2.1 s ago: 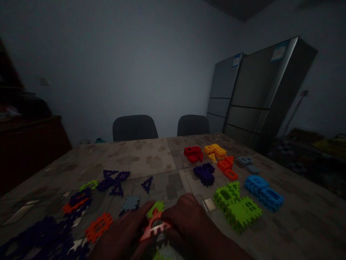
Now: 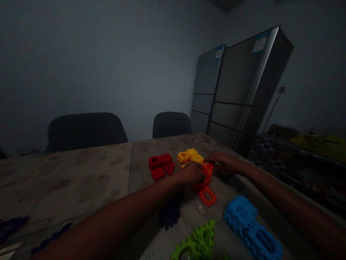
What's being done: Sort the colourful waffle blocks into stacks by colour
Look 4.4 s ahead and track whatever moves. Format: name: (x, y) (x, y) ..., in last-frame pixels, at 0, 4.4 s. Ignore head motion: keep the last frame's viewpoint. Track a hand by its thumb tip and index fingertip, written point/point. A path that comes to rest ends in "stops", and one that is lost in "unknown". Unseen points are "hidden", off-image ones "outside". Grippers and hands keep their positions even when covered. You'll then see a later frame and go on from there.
orange triangle waffle block: (207, 170) (177, 203)
right hand: (212, 168)/(202, 163) outside

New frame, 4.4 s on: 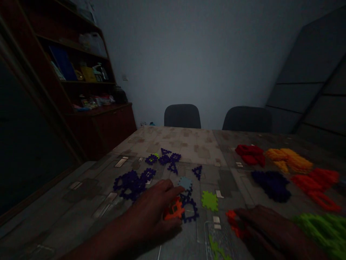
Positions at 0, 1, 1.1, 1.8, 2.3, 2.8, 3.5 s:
orange square window block: (174, 209) (171, 258) (167, 259) stops
orange square waffle block: hidden (164, 193) (165, 191) (166, 196) (173, 239) (166, 253) (160, 255)
left hand: (176, 222)/(184, 193) (171, 246)/(177, 213) (163, 214)/(172, 198) (163, 205)/(172, 179) (161, 250)/(190, 215) outside/(178, 222) outside/(169, 222)

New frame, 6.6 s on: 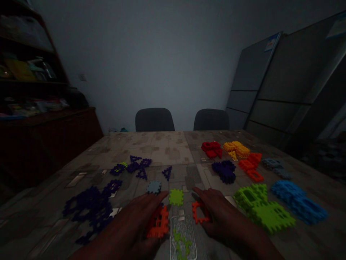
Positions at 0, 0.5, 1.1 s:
orange open square frame block: (201, 212) (208, 231) (287, 176)
orange square window block: (158, 224) (173, 199) (246, 156)
orange square waffle block: (157, 221) (171, 196) (244, 154)
left hand: (155, 235)/(166, 194) (170, 205)/(179, 174) (246, 157)/(243, 148)
right hand: (209, 224)/(192, 190) (213, 238)/(195, 200) (288, 181)/(278, 162)

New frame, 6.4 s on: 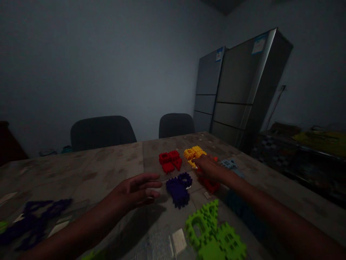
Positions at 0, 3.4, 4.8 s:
right hand: (196, 172)/(192, 166) (186, 179)/(189, 180) (172, 183)/(173, 180)

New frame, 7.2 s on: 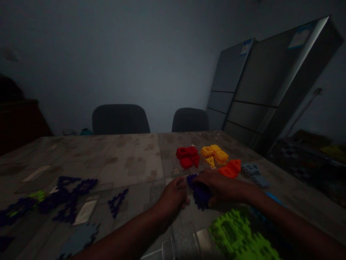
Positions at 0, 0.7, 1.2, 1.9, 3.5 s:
left hand: (188, 197)/(187, 178) (190, 206)/(193, 187) (193, 218)/(196, 201) (200, 220)/(200, 199) outside
right hand: (211, 208)/(192, 186) (218, 187)/(198, 169) (220, 193)/(208, 182) (211, 206)/(203, 186) unknown

